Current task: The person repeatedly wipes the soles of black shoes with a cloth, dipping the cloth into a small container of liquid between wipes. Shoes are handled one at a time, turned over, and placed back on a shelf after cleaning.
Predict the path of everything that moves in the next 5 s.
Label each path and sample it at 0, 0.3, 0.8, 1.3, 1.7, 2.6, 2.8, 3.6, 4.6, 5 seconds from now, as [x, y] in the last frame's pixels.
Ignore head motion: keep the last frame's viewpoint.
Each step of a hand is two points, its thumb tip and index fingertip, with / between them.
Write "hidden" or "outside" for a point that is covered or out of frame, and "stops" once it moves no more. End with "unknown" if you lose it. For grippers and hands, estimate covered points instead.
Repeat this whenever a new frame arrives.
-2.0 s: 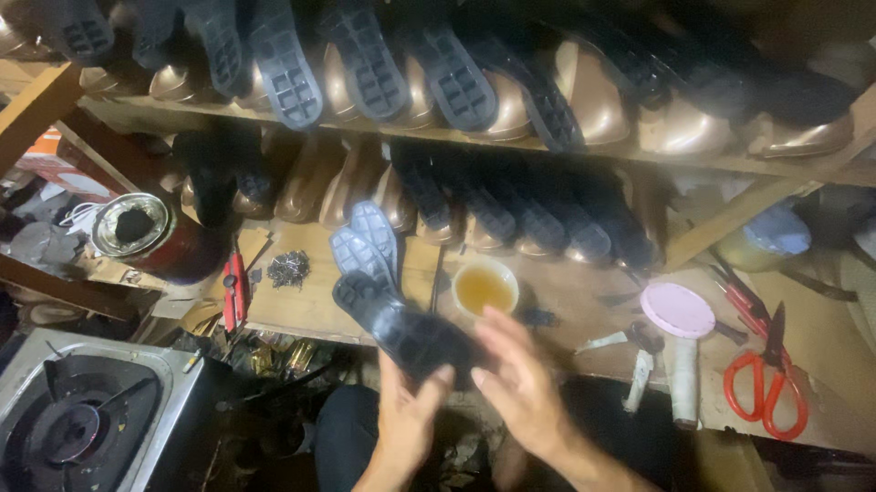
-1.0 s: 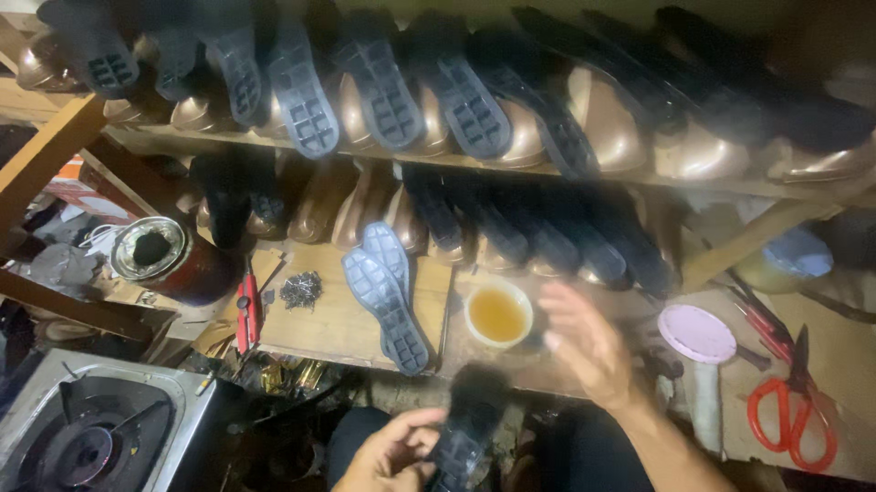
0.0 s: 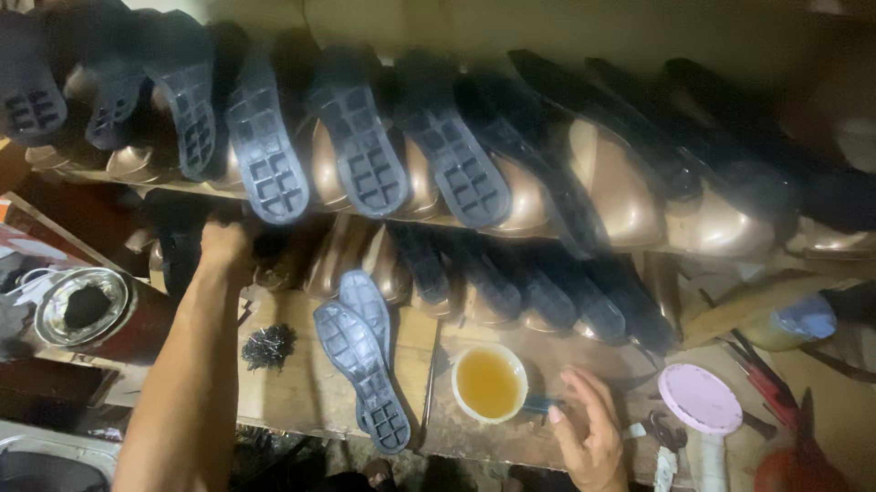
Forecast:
black rubber shoe sole: [363, 373] [363, 373] [361, 376] [324, 402] outside outside outside outside outside outside
left hand: [259, 215]/[255, 205] [247, 235]/[224, 217] [353, 339]/[306, 305] [311, 371]/[315, 354] [350, 454]/[361, 436] [439, 472]/[454, 446] [444, 463]/[459, 438] [425, 474]/[433, 465] outside/[455, 442] outside/[448, 428]
right hand: [556, 409]/[570, 373] [555, 409]/[566, 374] [549, 405]/[561, 372] [551, 389]/[555, 362] [479, 426]/[480, 374] outside [504, 489]/[475, 486] [469, 416]/[474, 363] [495, 475]/[466, 444] [499, 479]/[471, 481]

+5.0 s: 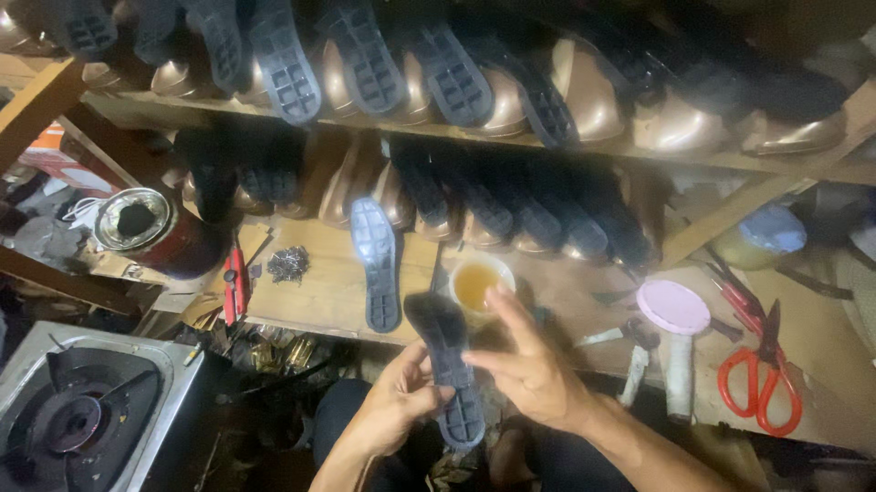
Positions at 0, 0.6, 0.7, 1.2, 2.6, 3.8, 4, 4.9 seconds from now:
black rubber shoe sole: [449, 369] [423, 340] [421, 334] [422, 381] [453, 378] [459, 369] [443, 372] [444, 366]
left hand: [446, 394]/[451, 333] [431, 360]/[429, 317] [433, 356]/[426, 314] [392, 388]/[404, 344] [436, 381]/[445, 326] [455, 401]/[451, 336] [440, 397]/[436, 334] [445, 407]/[452, 340]
right hand: [494, 374]/[469, 372] [478, 401]/[469, 391] [479, 412]/[464, 407] [517, 369]/[527, 301] [488, 354]/[473, 334] [486, 360]/[480, 338] [487, 337]/[494, 321] [491, 392]/[468, 395]

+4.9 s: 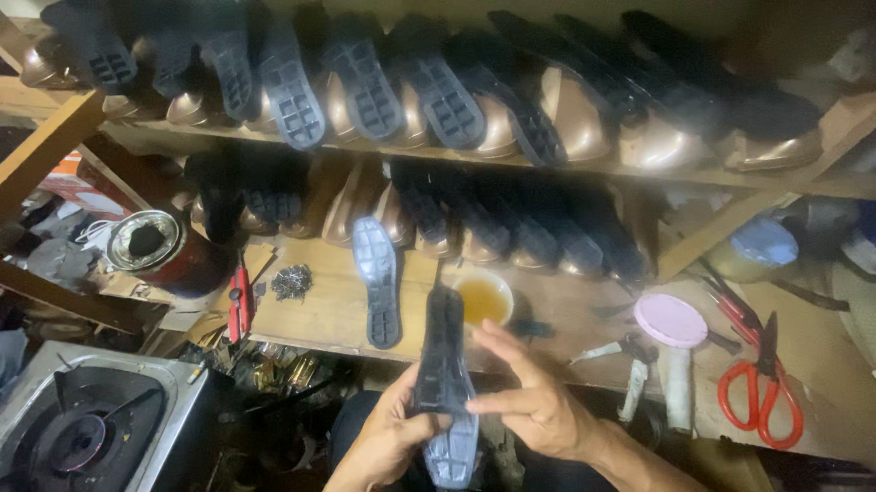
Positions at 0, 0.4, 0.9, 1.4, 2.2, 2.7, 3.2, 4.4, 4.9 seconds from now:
black rubber shoe sole: [445, 383] [432, 364] [416, 343] [406, 344] [426, 387] [436, 418] [317, 313] [316, 194] [316, 194]
left hand: [446, 424]/[453, 356] [436, 410]/[439, 346] [433, 376]/[422, 324] [432, 369]/[411, 330] [296, 413]/[361, 384] [351, 447]/[369, 428] [285, 364]/[286, 327] [358, 272]/[326, 254] [330, 250]/[307, 241]
right hand: [492, 408]/[469, 411] [485, 405]/[469, 414] [483, 402]/[468, 392] [482, 399]/[460, 400] [505, 384]/[483, 311] [508, 369]/[498, 301] [532, 324]/[547, 284] [538, 324]/[549, 289] [526, 328]/[535, 298]

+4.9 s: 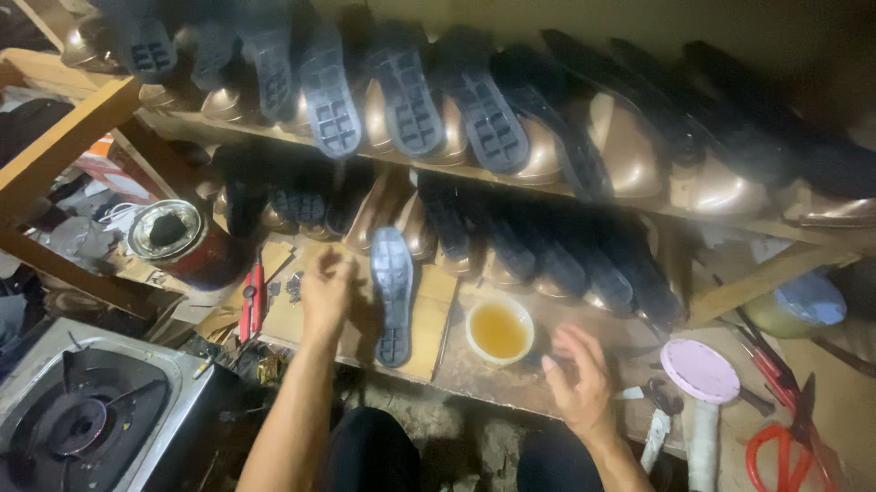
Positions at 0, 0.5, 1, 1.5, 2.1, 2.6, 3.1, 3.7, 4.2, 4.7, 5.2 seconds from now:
black rubber shoe sole: [393, 295] [393, 295] [393, 295] [393, 295] [393, 295] [393, 295] [377, 310] [376, 457] [418, 459] [441, 483] [454, 471]
left hand: [353, 259]/[330, 246] [340, 225]/[323, 227] [337, 227]/[320, 221] [330, 204]/[318, 194] [336, 238]/[328, 232] [365, 271]/[352, 260] [370, 305]/[373, 286] [378, 449]/[386, 423] [420, 438]/[431, 417] [445, 444]/[459, 421] [452, 429]/[465, 404]
right hand: [549, 363]/[561, 332] [551, 363]/[558, 335] [549, 364]/[556, 339] [550, 363]/[552, 344] [549, 362]/[551, 344] [549, 362]/[550, 346] [557, 361]/[560, 343] [476, 363]/[485, 318] [501, 359]/[518, 355] [499, 426]/[478, 389] [499, 417]/[478, 396]

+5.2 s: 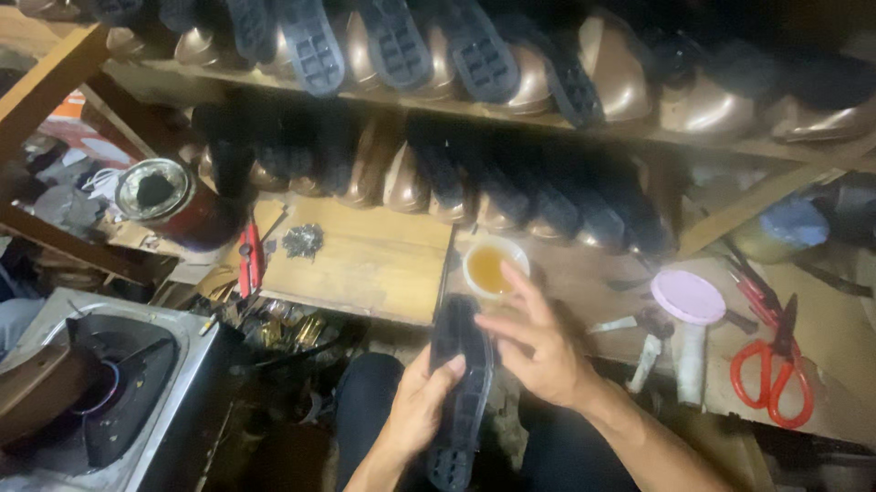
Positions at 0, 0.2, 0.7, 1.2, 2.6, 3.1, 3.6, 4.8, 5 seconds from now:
black rubber shoe sole: [460, 390] [448, 381] [439, 347] [424, 332] [431, 305] [486, 379] [456, 369] [459, 373] [443, 360]
left hand: [456, 362]/[467, 340] [442, 348]/[456, 329] [432, 327]/[440, 312] [438, 350]/[440, 320] [467, 355]/[457, 319] [458, 411]/[475, 358] [448, 381]/[454, 329] [443, 370]/[459, 336] [434, 369]/[444, 337]
right hand: [500, 348]/[479, 329] [498, 374]/[472, 369] [470, 393]/[472, 336] [500, 313]/[505, 292] [491, 360]/[497, 305] [506, 347]/[486, 286] [490, 316]/[496, 277] [504, 352]/[474, 357] [515, 319]/[496, 299]

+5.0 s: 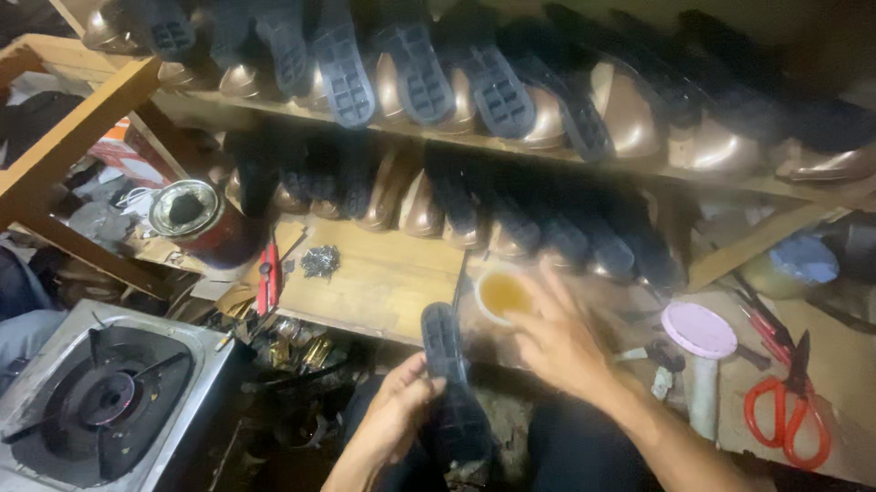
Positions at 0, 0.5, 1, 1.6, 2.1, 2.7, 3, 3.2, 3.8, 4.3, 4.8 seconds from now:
black rubber shoe sole: [453, 385] [461, 386] [445, 375] [453, 357] [426, 328] [439, 347] [454, 379] [455, 385] [448, 383] [445, 420] [438, 357]
left hand: [445, 394]/[455, 362] [455, 415]/[462, 351] [447, 408]/[456, 354] [453, 381]/[457, 335] [446, 349]/[434, 314] [450, 369]/[445, 330] [452, 413]/[465, 360] [453, 421]/[468, 366] [447, 421]/[463, 362] [397, 459]/[433, 435] [358, 393]/[367, 340]
right hand: [526, 346]/[507, 326] [505, 370]/[493, 354] [520, 375]/[492, 375] [505, 374]/[479, 366] [498, 383]/[480, 368] [505, 396]/[477, 395] [507, 390]/[481, 389] [509, 380]/[484, 369] [515, 406]/[483, 407] [525, 427]/[468, 374] [504, 370]/[465, 305]

